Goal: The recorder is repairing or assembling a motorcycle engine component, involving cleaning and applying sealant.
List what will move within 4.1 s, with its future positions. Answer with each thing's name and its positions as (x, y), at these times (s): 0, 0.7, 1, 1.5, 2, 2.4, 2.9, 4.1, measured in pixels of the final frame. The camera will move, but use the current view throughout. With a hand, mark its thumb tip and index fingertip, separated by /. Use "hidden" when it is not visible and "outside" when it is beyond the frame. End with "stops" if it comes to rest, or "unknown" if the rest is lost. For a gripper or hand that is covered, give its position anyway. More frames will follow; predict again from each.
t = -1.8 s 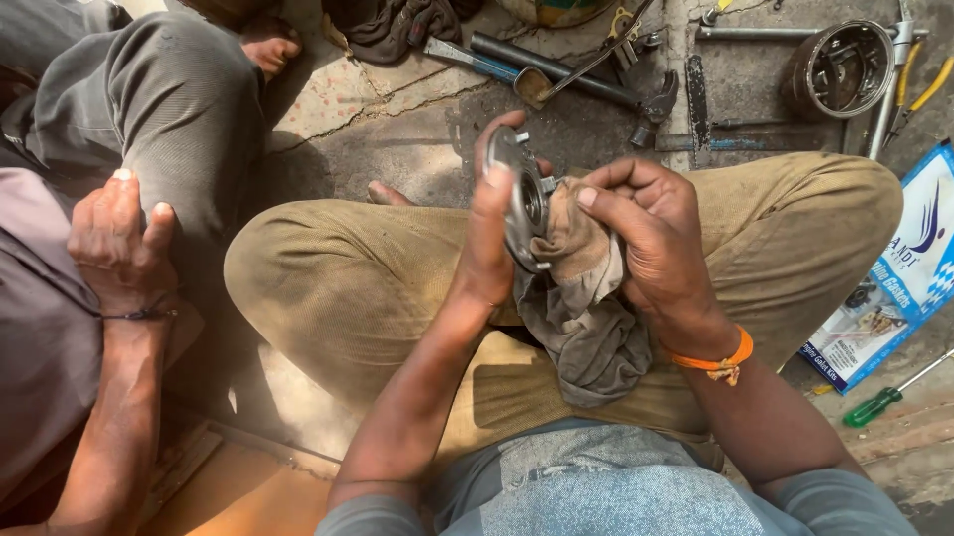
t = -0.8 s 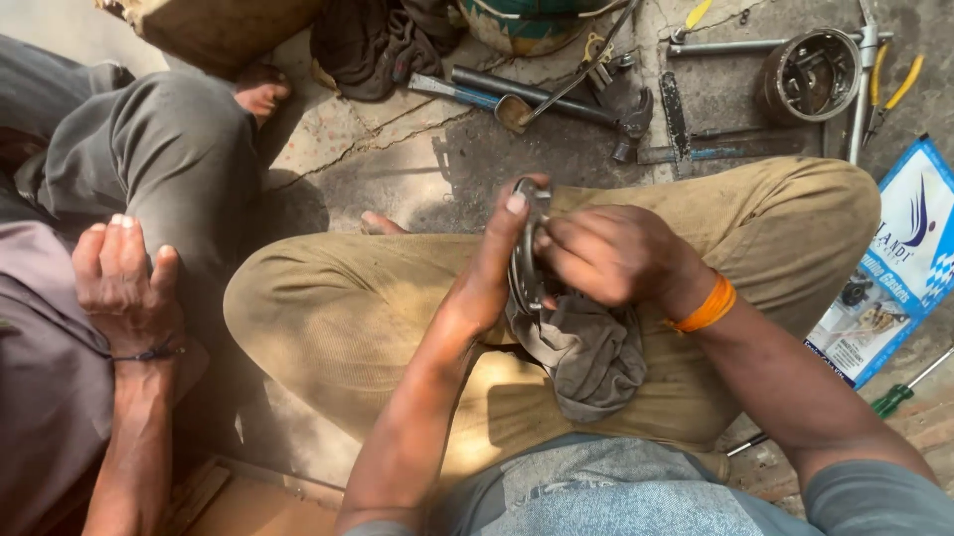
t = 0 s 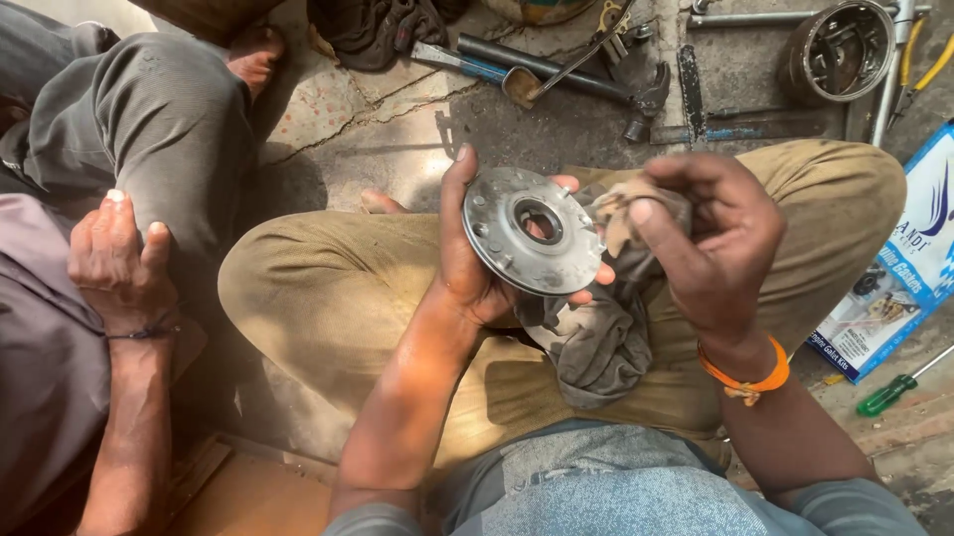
round metal cover plate: (534, 229) (534, 242) (533, 233) (574, 223) (562, 205) (564, 196) (595, 199) (585, 214)
grey cleaning rag: (604, 313) (593, 340) (598, 328) (595, 319) (584, 310) (570, 329) (604, 308) (603, 347)
left hand: (453, 150)/(577, 180) (463, 159)/(600, 201) (458, 161)/(572, 189) (485, 164)/(587, 189) (519, 213)/(576, 162) (524, 222)/(573, 154) (542, 242)/(603, 147) (623, 301)/(572, 150)
right hand: (645, 199)/(660, 168) (582, 194)/(597, 196) (670, 211)/(681, 211) (612, 216)/(613, 189) (639, 210)/(657, 207) (562, 245)/(560, 212) (627, 211)/(583, 215) (626, 226)/(613, 204)

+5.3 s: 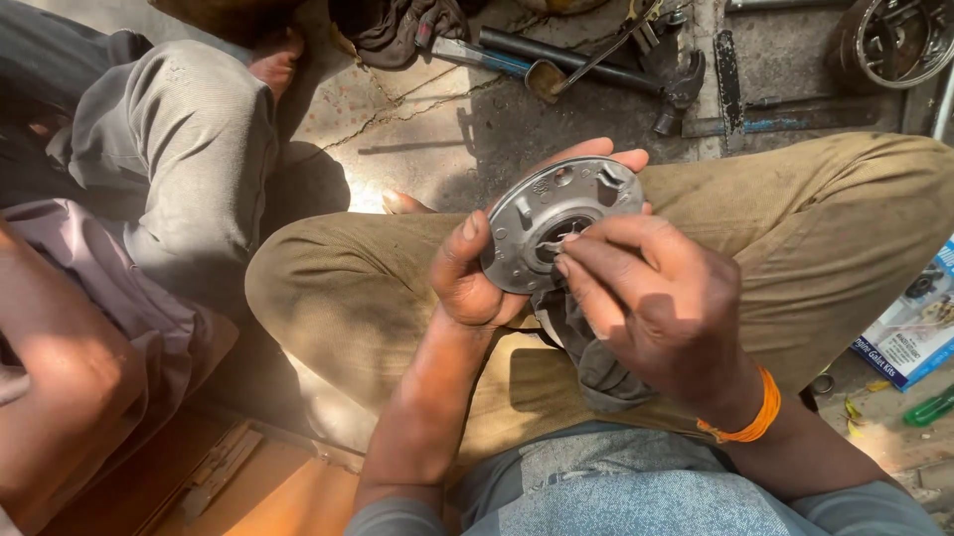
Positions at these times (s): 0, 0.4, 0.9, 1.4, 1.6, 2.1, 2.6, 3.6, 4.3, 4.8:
round metal cover plate: (560, 225) (555, 221) (563, 216) (558, 213) (560, 213) (544, 205) (544, 202) (530, 194) (539, 208) (523, 206)
grey cleaning rag: (596, 354) (592, 350) (594, 352) (593, 347) (593, 345) (613, 339) (613, 350) (614, 335) (628, 302) (626, 307)
left hand: (476, 222)/(595, 152) (479, 220)/(592, 150) (510, 225)/(597, 145) (525, 242)/(583, 139) (526, 245)/(588, 141) (510, 228)/(569, 132) (516, 246)/(565, 144) (508, 213)/(552, 123) (450, 217)/(559, 132) (420, 201)/(537, 120)
right hand: (565, 260)/(572, 243) (554, 250)/(567, 240) (570, 237)/(602, 248) (558, 238)/(590, 243) (568, 233)/(606, 259) (545, 241)/(564, 229) (542, 237)/(556, 228) (558, 242)/(570, 235) (742, 185)/(745, 204) (675, 247)/(689, 172)

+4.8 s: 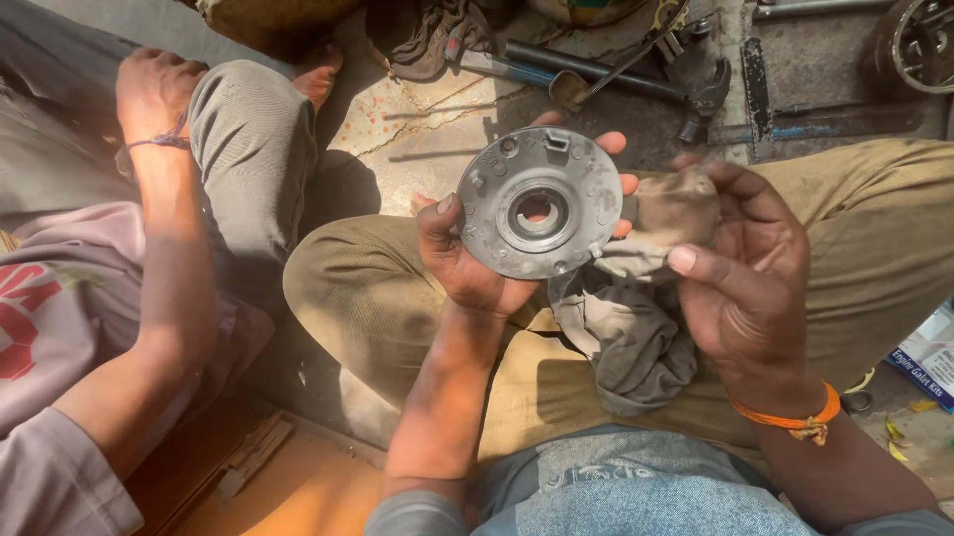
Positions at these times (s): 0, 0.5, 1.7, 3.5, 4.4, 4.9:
round metal cover plate: (538, 204) (520, 213) (532, 222) (441, 234) (637, 328) (773, 212)
grey cleaning rag: (638, 305) (627, 260) (623, 313) (585, 236) (553, 372) (621, 280)
left hand: (440, 197)/(554, 123) (460, 223)/(530, 117) (463, 205)/(538, 113) (522, 202)/(567, 167) (585, 178)/(678, 107) (692, 336)/(643, 252)
right hand: (688, 246)/(702, 173) (526, 247)/(536, 185) (651, 179)/(654, 138) (554, 191)/(509, 145) (658, 286)/(616, 287) (751, 212)/(685, 226)

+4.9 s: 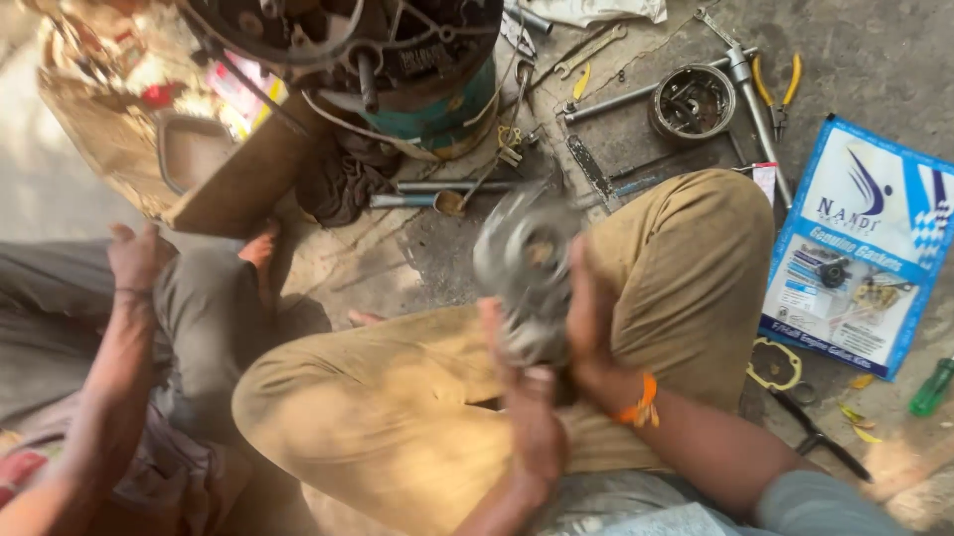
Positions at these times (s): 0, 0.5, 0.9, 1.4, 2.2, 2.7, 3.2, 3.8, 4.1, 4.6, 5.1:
round metal cover plate: (529, 256) (542, 320) (478, 364) (603, 320) (523, 211) (428, 254) (405, 268) stops
grey cleaning rag: (534, 339) (509, 425) (557, 367) (553, 363) (553, 363) (553, 363) (578, 366) (530, 420) (548, 401) (557, 383) (557, 383)
red and white sealant tube: (765, 182) (765, 182) (765, 182) (765, 182) (918, 181) (558, 192) (584, 208) (505, 327) (557, 274) (540, 240) (470, 209)
small white tube cap: hidden hidden hidden (860, 216) hidden hidden hidden (528, 365) (613, 285) (516, 226) hidden
left hand: (551, 368)/(504, 311) (446, 385)/(485, 391) (554, 361)/(484, 273) (534, 321)/(509, 277) (472, 270)/(488, 220) (457, 268)/(442, 222) (558, 378)/(550, 327) (469, 303)/(513, 313) (521, 317)/(502, 288) (503, 283)/(468, 237) (431, 209)/(428, 201)
right hand: (576, 256)/(541, 281) (583, 291)/(564, 294) (568, 323)/(572, 311) (654, 292)/(667, 283) (884, 183)/(903, 169) (557, 204)/(569, 203) (596, 218)/(583, 209) (521, 410)/(511, 367) (564, 271)/(553, 259) (549, 239)/(531, 225) (474, 214)/(465, 202)

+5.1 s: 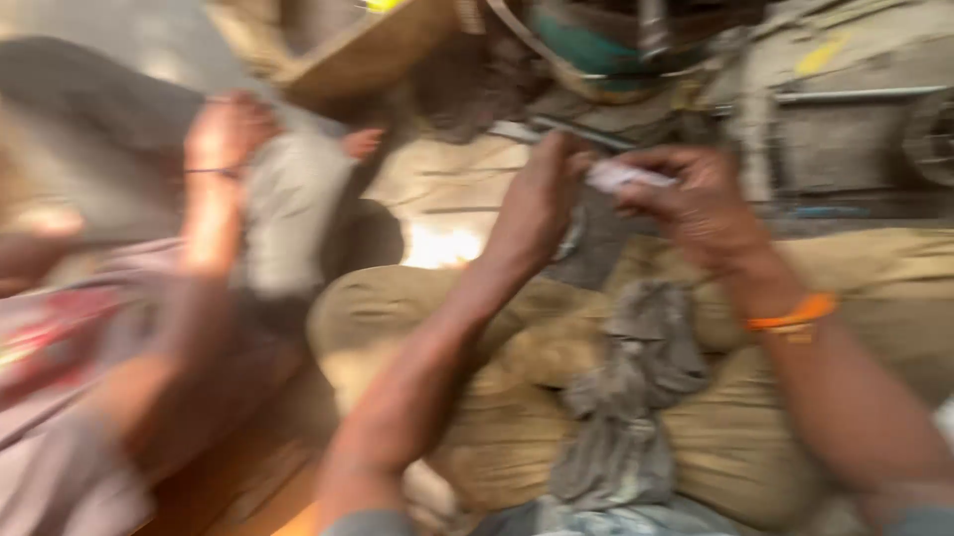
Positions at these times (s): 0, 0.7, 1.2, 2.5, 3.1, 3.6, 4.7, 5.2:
round metal cover plate: (568, 234) (568, 234) (568, 234) (568, 234) (549, 213) (550, 209) (487, 162) (514, 156)
red and white sealant tube: (629, 177) (663, 178) (651, 178) (660, 167) (657, 156) (686, 151) (704, 164) (720, 164)
left hand: (584, 161)/(582, 150) (620, 164)/(614, 162) (608, 152)/(602, 200) (618, 207)/(593, 231) (587, 224)/(517, 153) (605, 225)/(535, 163) (572, 209)/(588, 178) (570, 202)/(585, 177)
right hand: (633, 185)/(623, 166) (667, 186)/(661, 166) (662, 176)/(649, 163) (681, 165)/(665, 156) (686, 152)/(669, 142) (705, 159)/(703, 140) (707, 170)/(727, 142) (722, 174)/(750, 144)

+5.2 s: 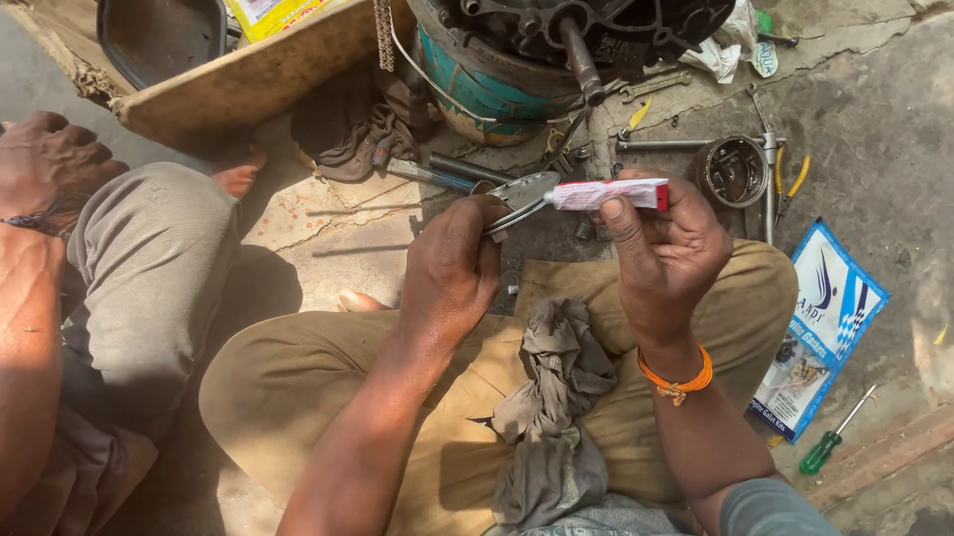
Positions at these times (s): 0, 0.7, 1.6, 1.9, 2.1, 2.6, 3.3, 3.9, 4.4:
round metal cover plate: (514, 204) (545, 205) (544, 249) (524, 237) (526, 236) (523, 226) (525, 221) (554, 213) (544, 208)
red and white sealant tube: (608, 195) (649, 172) (605, 184) (605, 200) (605, 201) (608, 196) (589, 206) (640, 174) (617, 177)
left hand: (483, 236)/(498, 211) (493, 233)/(495, 213) (533, 264)/(535, 243) (522, 247)/(520, 226) (517, 244)/(516, 222) (506, 235)/(511, 211) (502, 232)/(507, 207) (505, 235)/(513, 211) (502, 229)/(496, 199)
right hand: (613, 204)/(628, 178) (670, 173)/(667, 157) (624, 184)/(621, 162) (616, 203)/(624, 178) (617, 205)/(622, 181) (615, 203)/(632, 178) (594, 212)/(609, 184) (646, 178)/(653, 162) (630, 173)/(639, 149)

